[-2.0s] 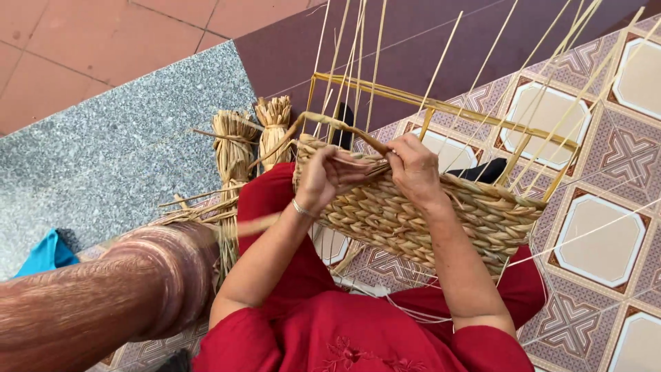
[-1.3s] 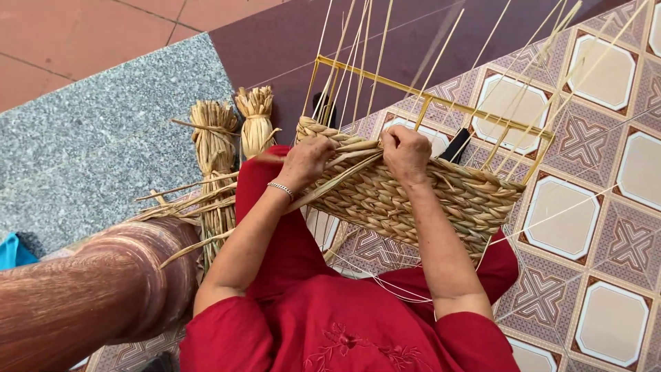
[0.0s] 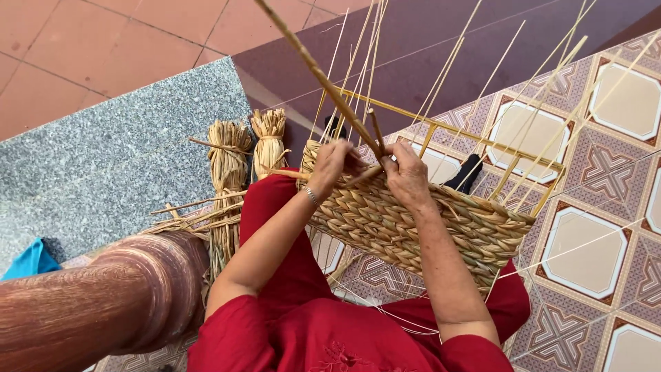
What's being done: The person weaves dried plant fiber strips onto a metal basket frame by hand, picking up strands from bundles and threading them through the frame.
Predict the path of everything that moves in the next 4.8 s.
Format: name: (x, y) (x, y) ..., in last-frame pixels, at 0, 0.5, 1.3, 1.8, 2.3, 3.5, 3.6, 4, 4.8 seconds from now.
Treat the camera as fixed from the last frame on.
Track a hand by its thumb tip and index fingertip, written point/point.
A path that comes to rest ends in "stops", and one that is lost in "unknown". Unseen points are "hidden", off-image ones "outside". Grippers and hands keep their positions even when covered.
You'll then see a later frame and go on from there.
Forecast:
partly woven metal basket frame: (423, 202) (427, 197) (434, 196) stops
long dried fiber strip: (315, 70) (266, 131) (262, 151) (265, 163) (252, 223) (261, 188) (257, 135) (277, 79) (259, 154)
short dried fiber strip: (291, 174) (366, 186) (353, 182) (316, 107) (323, 116) (287, 157) (271, 157) (279, 182) (345, 181)
left hand: (357, 148)/(361, 155) (345, 157)/(350, 143) (344, 184)/(328, 184) (361, 151)/(357, 153) (344, 145)/(359, 155) (343, 166)/(347, 157) (343, 152)/(347, 149) (360, 147)/(360, 145) (354, 156)/(344, 150)
right hand: (383, 157)/(380, 153) (375, 157)/(376, 153) (379, 150)/(374, 144) (379, 160)/(377, 159) (379, 151)/(376, 147) (370, 154)/(365, 147) (367, 162)/(363, 151) (371, 159)/(369, 156) (365, 163)/(361, 156)

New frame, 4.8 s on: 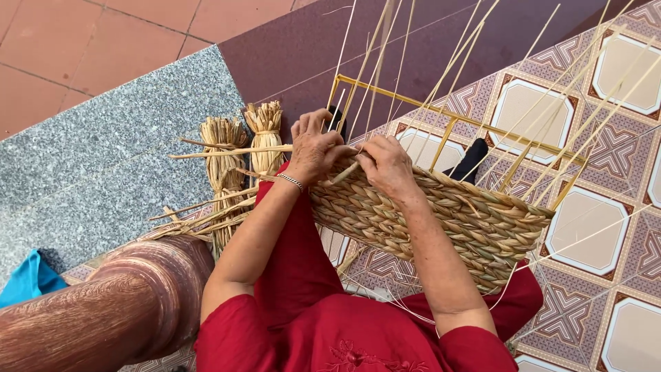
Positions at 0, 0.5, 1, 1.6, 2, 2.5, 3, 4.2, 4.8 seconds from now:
partly woven metal basket frame: (436, 191) (431, 188) (416, 197) (444, 198) (454, 197) (459, 192) (451, 190) (457, 188) (449, 190)
long dried fiber strip: (253, 151) (245, 169) (236, 204) (246, 184) (244, 186) (266, 175) (262, 195) (326, 232) (222, 111)
short dried fiber strip: (343, 175) (339, 167) (333, 196) (346, 223) (351, 225) (371, 173) (350, 99) (292, 154) (354, 161)
left hand: (351, 148)/(340, 143) (339, 142)/(327, 141) (332, 167)/(320, 166) (365, 161)/(356, 158) (364, 166)/(356, 164) (359, 179)/(368, 163) (372, 141)/(372, 134) (347, 204)/(353, 162) (365, 143)/(359, 131)
right hand: (363, 156)/(359, 148) (536, 226)/(556, 222) (521, 214)/(521, 207) (485, 196)/(488, 189) (392, 154)/(396, 156) (387, 146)/(386, 138) (389, 156)/(384, 150) (376, 148)/(377, 141) (371, 162)/(368, 155)

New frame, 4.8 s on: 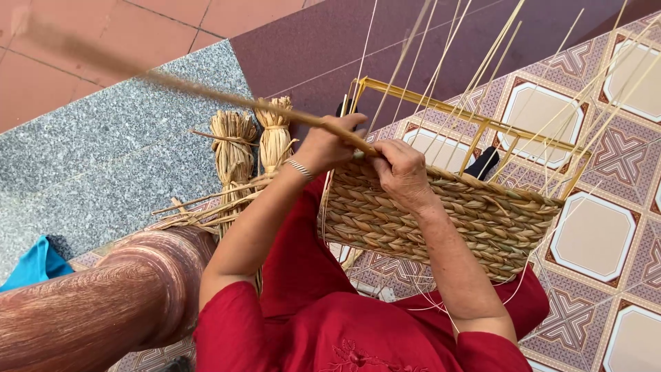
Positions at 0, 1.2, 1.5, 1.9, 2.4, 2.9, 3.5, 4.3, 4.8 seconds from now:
long dried fiber strip: (227, 98) (288, 179) (238, 149) (248, 177) (248, 186) (259, 189) (243, 183) (244, 84) (360, 89)
short dried fiber strip: (356, 155) (278, 152) (295, 130) (365, 83) (369, 93) (308, 118) (389, 121) (397, 125) (395, 130)
left hand: (368, 137)/(362, 126) (337, 154)/(330, 143) (351, 153)/(350, 138) (352, 121)/(353, 104) (348, 130)/(358, 112) (318, 126)/(314, 119) (356, 158)/(354, 141) (340, 130)/(340, 121) (356, 140)/(361, 126)
right hand: (373, 157)/(371, 149) (370, 139)/(377, 135) (362, 148)/(354, 136) (362, 137)/(373, 116) (356, 139)/(356, 129) (364, 139)/(362, 126) (353, 130)/(353, 125) (364, 130)/(361, 129) (375, 131)/(380, 112)

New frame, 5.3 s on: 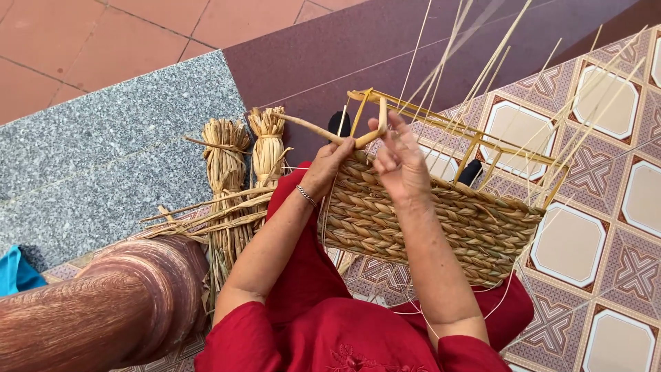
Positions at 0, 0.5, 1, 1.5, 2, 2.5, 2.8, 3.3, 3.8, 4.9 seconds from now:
partly woven metal basket frame: (439, 194) (441, 193) (444, 193) (441, 192) (430, 185) (413, 174) (407, 173) (419, 191) (450, 188) (463, 186)
long dried fiber strip: (380, 114) (400, 234) (406, 227) (404, 231) (431, 210) (443, 198) (438, 196) (407, 223) (434, 213) (436, 227)
short dried fiber strip: (310, 126) (366, 132) (362, 102) (387, 149) (382, 149) hidden hidden hidden (411, 151) hidden
long bent dried fiber strip: hidden hidden hidden hidden hidden (227, 198) (216, 182) (299, 102) (550, 152) (507, 203)
left hand: (349, 140)/(360, 144) (362, 143)/(361, 135) (361, 133)/(349, 119) (367, 148)/(364, 142) (354, 125)/(353, 100) (252, 176)/(250, 170) (248, 179)/(247, 175) (239, 168)/(238, 159) (359, 143)/(359, 128) (391, 135)/(389, 124)
right hand: (392, 134)/(386, 114) (372, 211)/(368, 195) (382, 154)/(377, 134) (383, 146)/(400, 147) (396, 158)/(405, 162) (406, 152)/(413, 162) (402, 150)/(408, 151) (363, 148)/(358, 132) (653, 156)/(647, 145) (395, 148)/(405, 146)

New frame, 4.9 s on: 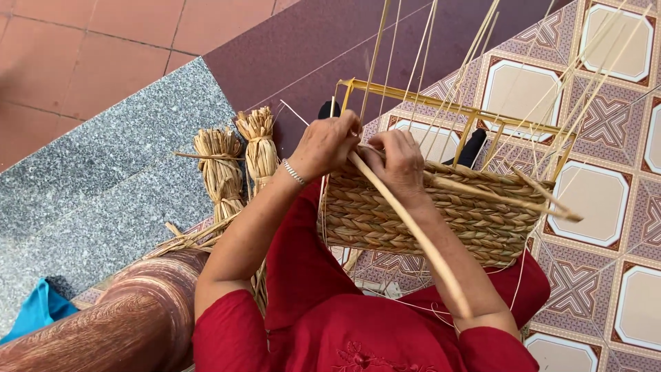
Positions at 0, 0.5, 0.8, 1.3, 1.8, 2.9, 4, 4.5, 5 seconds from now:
long dried fiber strip: (415, 227) (426, 132) (380, 60) (468, 153) (403, 155) (442, 197) (432, 198) (433, 115) (440, 146)
long bent dried fiber strip: (485, 194) (486, 224) (395, 180) (408, 206) (403, 196) (551, 181) (504, 224) (489, 224) (507, 246)
left hand: (357, 136)/(352, 125) (360, 149)/(369, 138) (359, 129)/(353, 120) (372, 145)/(367, 140) (365, 129)/(372, 103) (383, 150)/(386, 138) (377, 164)/(393, 138) (375, 149)/(379, 139) (385, 149)/(382, 143)
right hand: (364, 149)/(374, 146) (375, 140)/(389, 111) (379, 145)/(381, 124) (394, 142)/(408, 141) (408, 161)/(412, 158) (413, 151)/(402, 151) (401, 156)/(406, 123) (407, 144)/(403, 139) (399, 147)/(402, 139)

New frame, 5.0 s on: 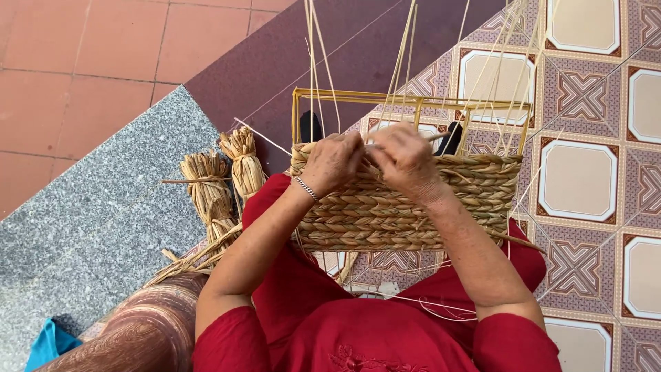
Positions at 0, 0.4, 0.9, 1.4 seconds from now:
long dried fiber strip: (408, 142) (375, 150) (399, 158) (403, 165)
long bent dried fiber strip: (491, 231) (491, 231) (497, 241) (528, 124)
left hand: (358, 152)/(354, 147) (347, 157)/(341, 152) (351, 140)/(360, 118) (361, 155)/(372, 142)
right hand: (369, 148)/(370, 141) (372, 149)/(387, 145) (387, 178)/(391, 160) (410, 122)/(422, 129)

